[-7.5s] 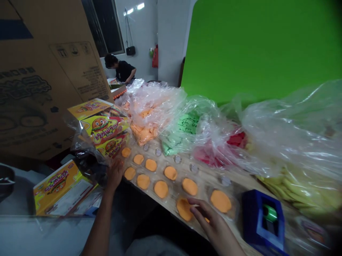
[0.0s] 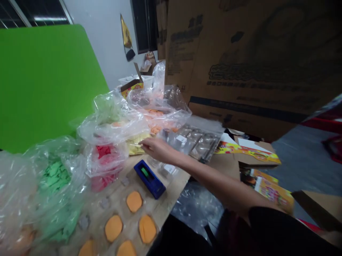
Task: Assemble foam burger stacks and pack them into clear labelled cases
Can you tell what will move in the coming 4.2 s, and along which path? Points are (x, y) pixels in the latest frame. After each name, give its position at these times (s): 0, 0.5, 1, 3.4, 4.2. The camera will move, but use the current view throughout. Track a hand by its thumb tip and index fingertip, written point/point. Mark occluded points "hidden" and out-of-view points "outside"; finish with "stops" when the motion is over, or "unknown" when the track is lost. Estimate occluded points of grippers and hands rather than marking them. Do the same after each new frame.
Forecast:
clear plastic bag of yellow foam discs: (120, 132) (120, 136) (120, 139) (109, 136) (113, 137)
handful of orange foam pieces: hidden (119, 126) (130, 134) (120, 143) (123, 151)

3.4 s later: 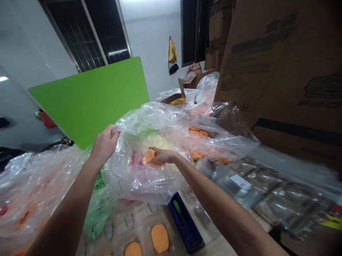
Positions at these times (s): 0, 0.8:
handful of orange foam pieces: (152, 157) (153, 166)
left hand: (118, 131)/(118, 132) (112, 136)/(112, 139)
right hand: (148, 155)/(149, 154) (149, 168)/(149, 167)

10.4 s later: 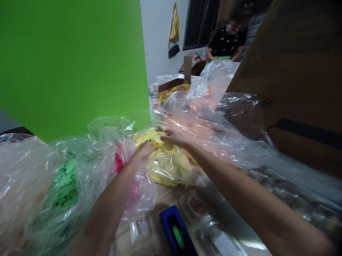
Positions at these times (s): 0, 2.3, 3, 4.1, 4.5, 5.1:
stack of yellow foam discs: hidden (150, 238) outside outside outside outside
yellow foam disc: hidden (84, 247) outside outside stops
left hand: (158, 147)/(155, 144) outside/(90, 246) outside outside outside outside
right hand: (159, 142)/(159, 140) (134, 229)/(122, 236) outside outside outside outside

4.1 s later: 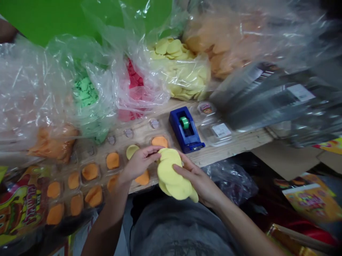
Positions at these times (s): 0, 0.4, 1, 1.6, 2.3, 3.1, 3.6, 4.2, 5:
stack of yellow foam discs: (174, 176) (183, 176) (188, 176) (189, 179) (206, 191) (169, 181) (161, 191) (147, 190) (139, 186)
yellow foam disc: hidden hidden hidden hidden hidden hidden (149, 172) (111, 163) (110, 164)
left hand: (162, 154)/(166, 148) (160, 140)/(165, 137) (159, 141)/(164, 136) (171, 145)/(175, 141) (168, 163)/(170, 160) (138, 173)/(140, 170) (140, 174)/(143, 166) (115, 171)/(119, 168) (110, 192)/(114, 189)
right hand: (172, 164)/(168, 150) (181, 164)/(178, 155) (187, 165)/(184, 155) (187, 168)/(181, 155) (203, 176)/(194, 163) (165, 171)/(165, 168) (154, 178)/(154, 173) (140, 177)/(140, 171) (131, 181)/(133, 165)

